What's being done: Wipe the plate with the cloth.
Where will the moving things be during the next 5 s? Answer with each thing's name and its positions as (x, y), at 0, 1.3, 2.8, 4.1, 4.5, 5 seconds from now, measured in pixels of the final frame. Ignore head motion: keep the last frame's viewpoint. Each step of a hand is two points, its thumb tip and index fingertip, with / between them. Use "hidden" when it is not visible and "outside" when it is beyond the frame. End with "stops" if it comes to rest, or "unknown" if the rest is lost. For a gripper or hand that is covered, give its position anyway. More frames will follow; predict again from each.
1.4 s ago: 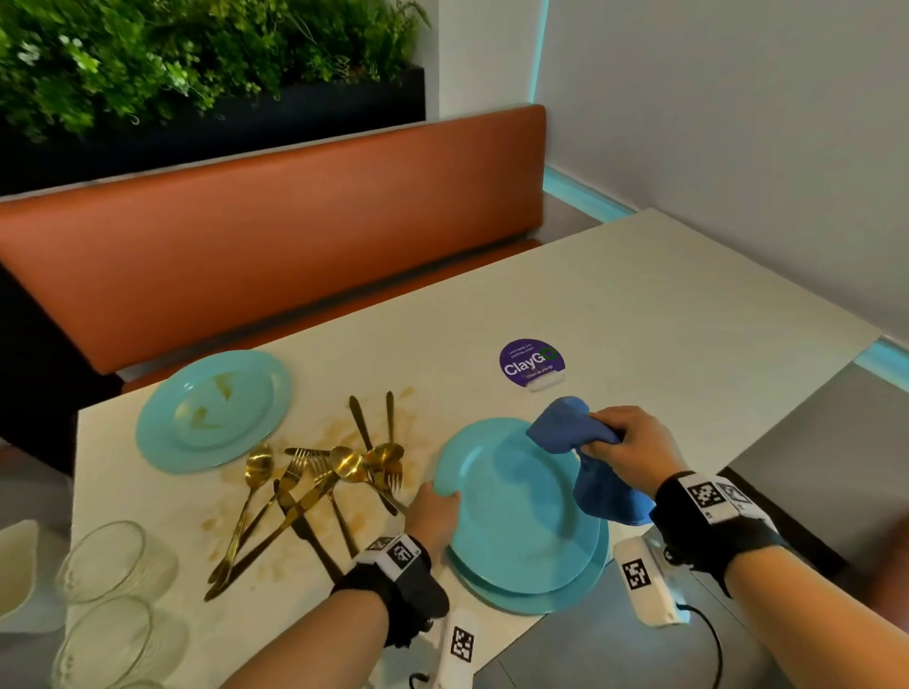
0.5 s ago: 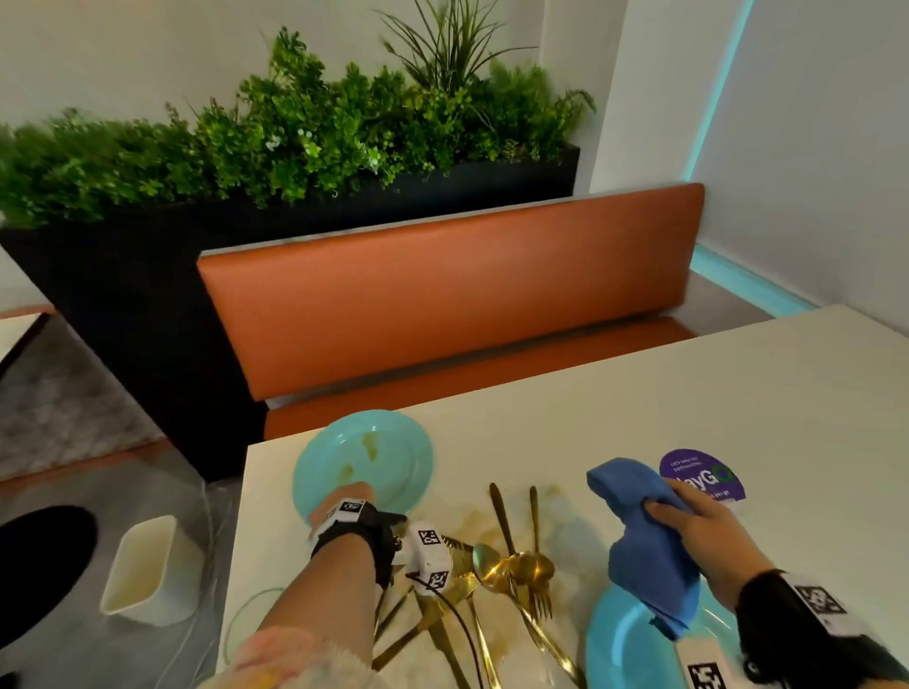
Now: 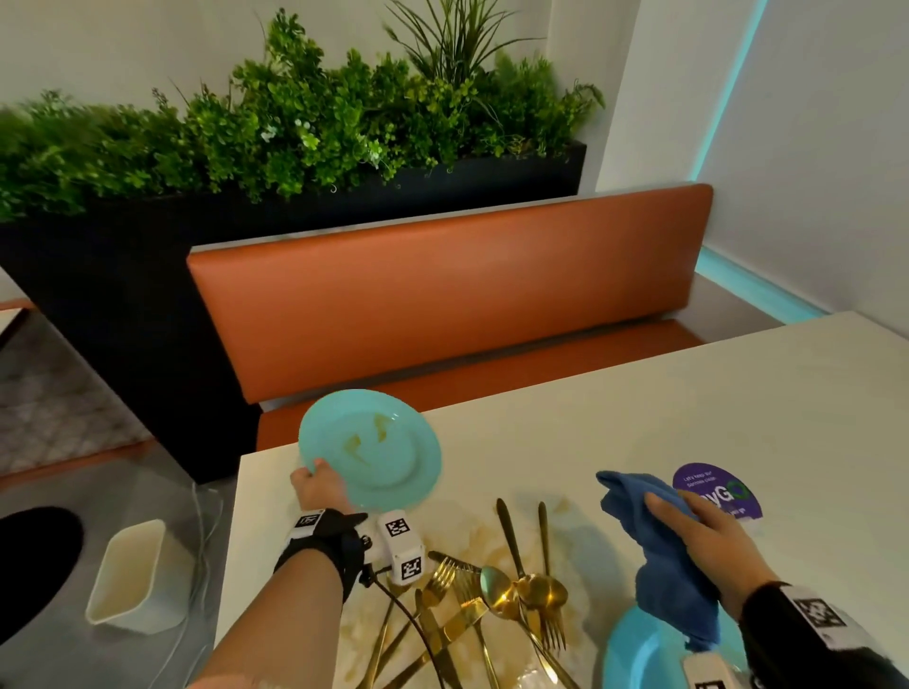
blue cloth: (662, 557) (691, 507) (612, 425) (743, 470) outside (833, 591)
turquoise plate: (371, 450) (625, 460) (676, 468) (661, 517) (657, 583) outside
left hand: (319, 463)/(316, 471) (530, 423)/(556, 419) (569, 420)/(605, 413) (590, 471)/(631, 471) (593, 542)/(618, 540) (645, 656)/(649, 658)
right hand: (648, 499)/(645, 502) (733, 541)/(668, 496) (598, 474)/(581, 415) (765, 525)/(724, 468) outside (844, 597)/(806, 541)

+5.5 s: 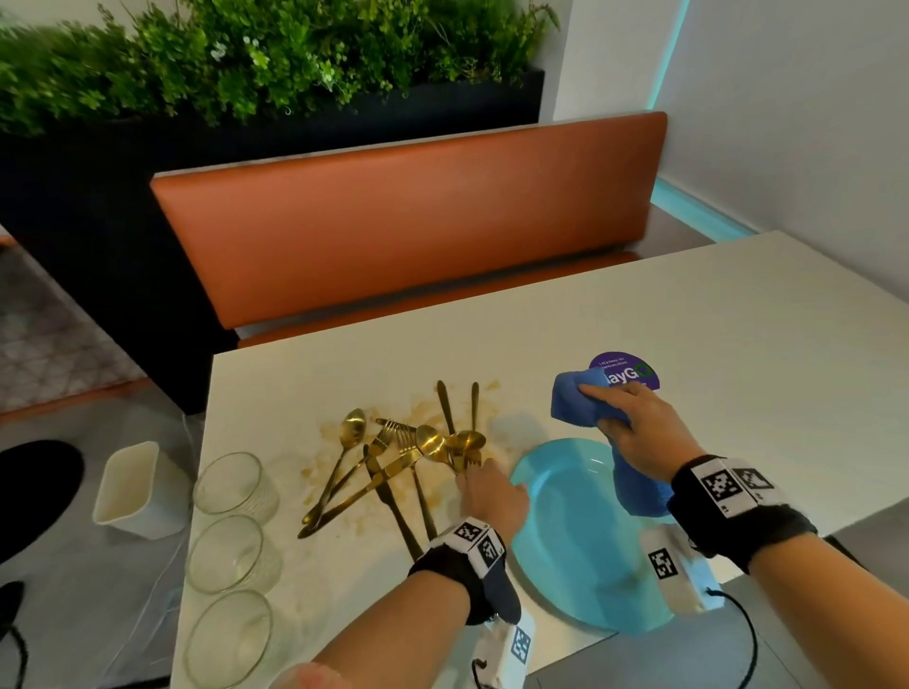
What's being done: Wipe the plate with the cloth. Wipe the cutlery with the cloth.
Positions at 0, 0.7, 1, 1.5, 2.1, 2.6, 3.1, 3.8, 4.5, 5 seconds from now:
blue cloth: (604, 420) (594, 417) (585, 418) (558, 434) (473, 346) (438, 335) (433, 304) (448, 291) (432, 316) (435, 331)
gold spoon: (443, 456) (449, 462) (447, 467) (421, 440) (451, 330) (413, 326) (399, 309) (421, 310) (437, 278) (449, 276)
left hand: (513, 479)/(491, 472) (459, 471)/(461, 481) (456, 470)/(449, 473) (427, 452)/(423, 462) (438, 338)/(448, 354) (403, 343)/(412, 352) (404, 331)/(408, 330) (420, 321)/(424, 326) (415, 346)/(429, 357) (411, 354)/(425, 354)
right hand: (603, 421)/(585, 385) (590, 412)/(571, 380) (579, 411)/(560, 379) (558, 397)/(547, 399) (460, 325)/(459, 324) (423, 315)/(426, 323) (418, 290)/(429, 310) (442, 263)/(449, 291) (422, 293)/(428, 316) (423, 315)/(427, 331)

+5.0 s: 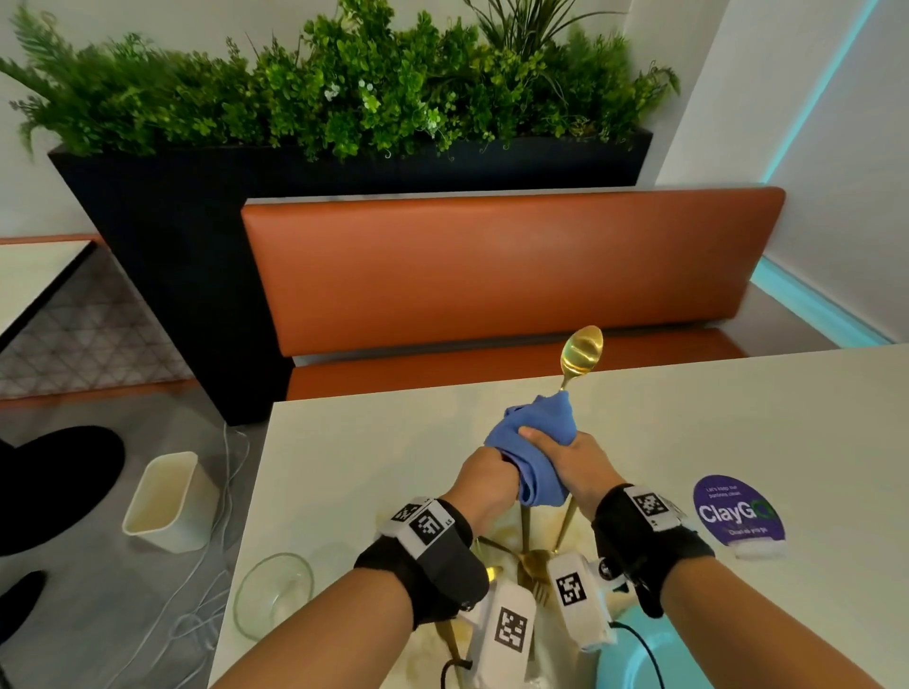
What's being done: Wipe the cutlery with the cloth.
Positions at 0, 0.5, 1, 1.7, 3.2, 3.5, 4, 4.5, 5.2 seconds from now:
blue cloth: (534, 445) (519, 481) (538, 489) (585, 489) (562, 482) (577, 459) (569, 458) (557, 462) (559, 472)
gold spoon: (564, 386) (515, 405) (415, 397) (400, 446) stops
gold spoon: (394, 582) (394, 582) (394, 582) (394, 582) (560, 476) (550, 514) (549, 511) (578, 433) (576, 417)
left hand: (504, 470)/(517, 468) (513, 411)/(514, 425) (414, 387)/(412, 400) (409, 442)/(395, 449) (547, 477)/(552, 493) (554, 484)/(553, 492) (548, 468)/(547, 481) (543, 497)/(551, 518) (528, 492)/(522, 497)
right hand: (524, 425)/(523, 439) (497, 465)/(505, 465) (516, 475)/(529, 465) (563, 468)/(583, 468) (561, 457)/(555, 456) (580, 426)/(582, 438) (558, 434)/(558, 460) (556, 440)/(554, 460) (555, 447)/(557, 464)

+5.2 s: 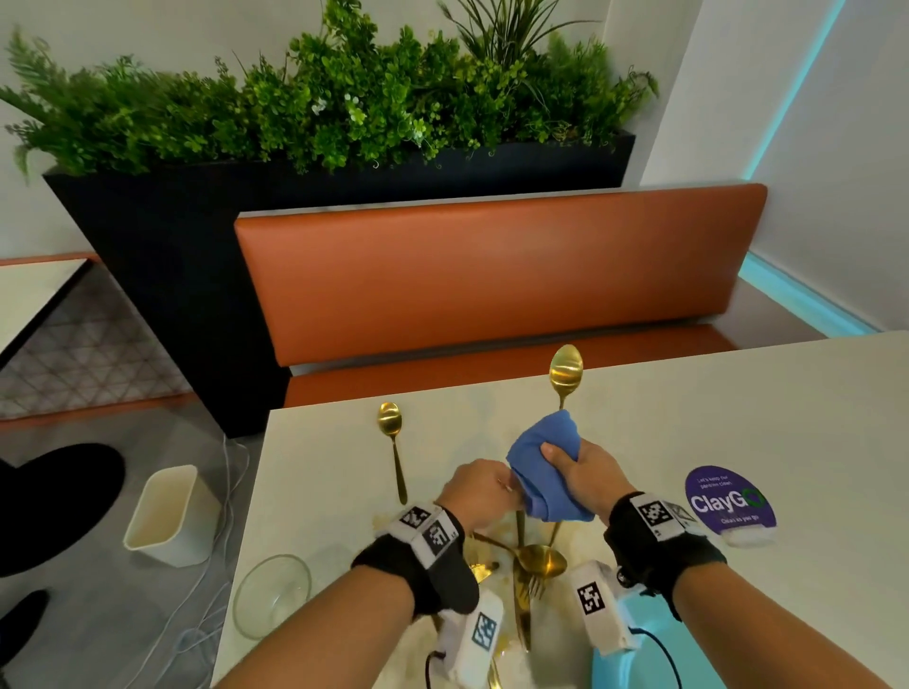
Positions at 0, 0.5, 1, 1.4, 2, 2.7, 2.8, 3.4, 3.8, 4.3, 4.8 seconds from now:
blue cloth: (548, 466) (500, 489) (552, 490) (584, 491) (589, 499) (592, 530) (581, 516) (567, 475) (551, 474) (558, 467) (612, 402)
gold spoon: (560, 409) (483, 422) (381, 442) (385, 449) stops
gold fork: (410, 582) (410, 582) (410, 582) (410, 582) (422, 567) (450, 514) (475, 499) (545, 521) (531, 502) (533, 499) (532, 452)
left hand: (519, 486)/(513, 492) (479, 426)/(488, 440) (386, 434)/(372, 448) (390, 442)/(370, 453) (395, 555)/(380, 544) (456, 525)/(447, 528) (483, 513)/(477, 511) (551, 518)/(545, 526) (527, 483)/(525, 494) (537, 486)/(539, 498) (499, 479)/(507, 485)
right hand: (543, 441)/(547, 458) (486, 468)/(489, 472) (539, 465)/(547, 468) (575, 469)/(589, 483) (577, 472)/(589, 487) (578, 503)/(587, 514) (584, 484)/(573, 496) (560, 442)/(564, 461) (534, 445)/(538, 459) (547, 432)/(550, 456) (620, 364)/(620, 396)

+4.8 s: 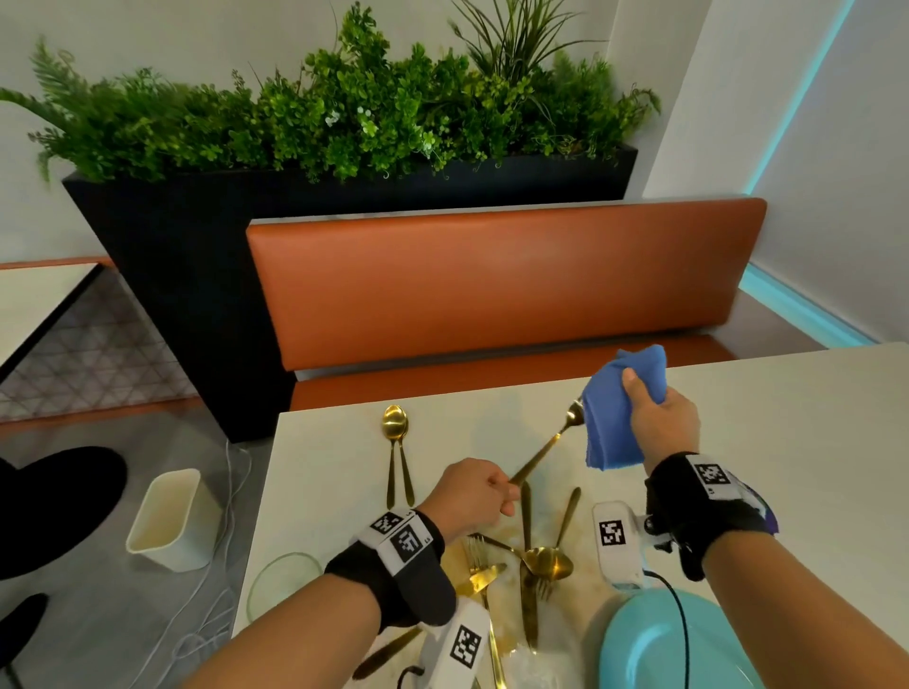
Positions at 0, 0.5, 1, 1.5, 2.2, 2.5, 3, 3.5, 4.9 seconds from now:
blue cloth: (619, 406) (533, 456) (537, 479) (522, 512) (591, 505) (611, 500) (672, 534) (640, 528) (618, 454)
gold fork: (543, 453) (556, 408) (548, 406) (495, 424) (380, 446) stops
gold spoon: (524, 554) (524, 554) (524, 554) (524, 554) (524, 554) (524, 554) (525, 552) (551, 484) (535, 489)
left hand: (509, 481)/(517, 486) (511, 469)/(519, 482) (515, 481)/(517, 494) (506, 436)/(501, 441) (384, 459)/(360, 460) (447, 451)/(441, 449) (504, 537)/(507, 536) (548, 486)/(542, 485) (541, 489)/(538, 501)
right hand: (628, 370)/(627, 400) (524, 425)/(525, 449) (525, 448)/(526, 472) (492, 480)/(509, 500) (564, 479)/(583, 495) (590, 467)/(605, 486) (656, 487)/(664, 514) (675, 493)/(649, 504) (617, 426)/(622, 455)

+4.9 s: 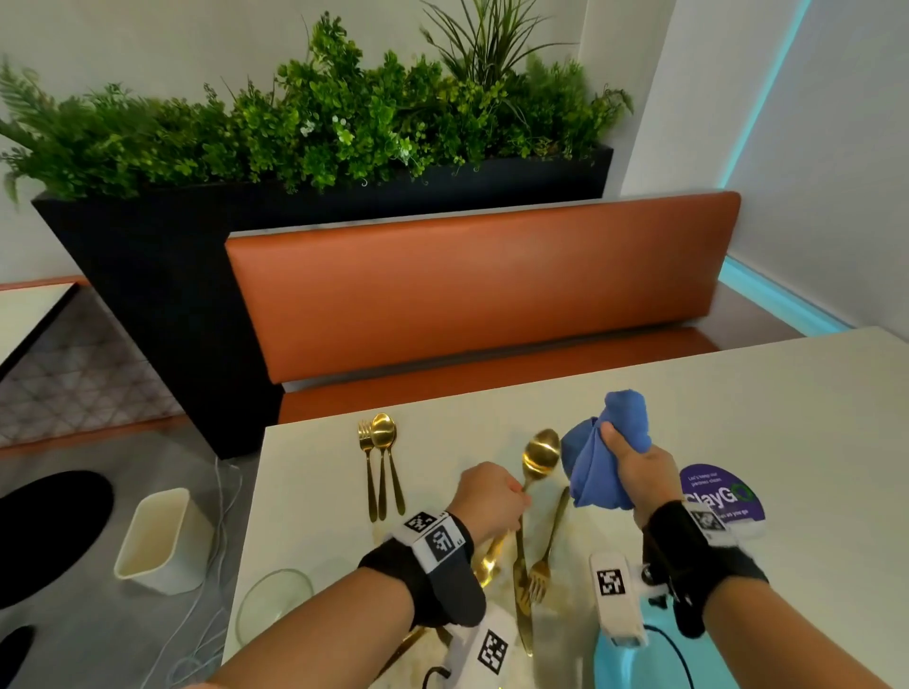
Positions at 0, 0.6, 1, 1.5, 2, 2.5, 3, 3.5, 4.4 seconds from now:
blue cloth: (604, 450) (562, 411) (528, 450) (519, 500) (500, 503) (527, 480) (554, 496) (599, 542) (630, 520)
gold spoon: (523, 490) (563, 412) (544, 395) (507, 426) (475, 435) (370, 451) (373, 450) (376, 469) (376, 469)
gold fork: (550, 544) (550, 544) (550, 544) (550, 544) (550, 544) (550, 544) (550, 544) (553, 534) (564, 486)
left hand: (529, 490)/(527, 502) (541, 454)/(532, 447) (509, 468)/(522, 486) (496, 421)/(497, 425) (484, 442)/(478, 441) (381, 460)/(362, 463) (397, 459)/(386, 456) (543, 531)/(552, 538) (561, 499)/(557, 495)
right hand: (601, 423)/(607, 451) (554, 384)/(557, 407) (511, 438)/(517, 461) (511, 480)/(512, 483) (484, 486)/(490, 493) (512, 463)/(519, 466) (542, 478)/(547, 486) (603, 523)/(593, 528) (628, 488)/(626, 506)

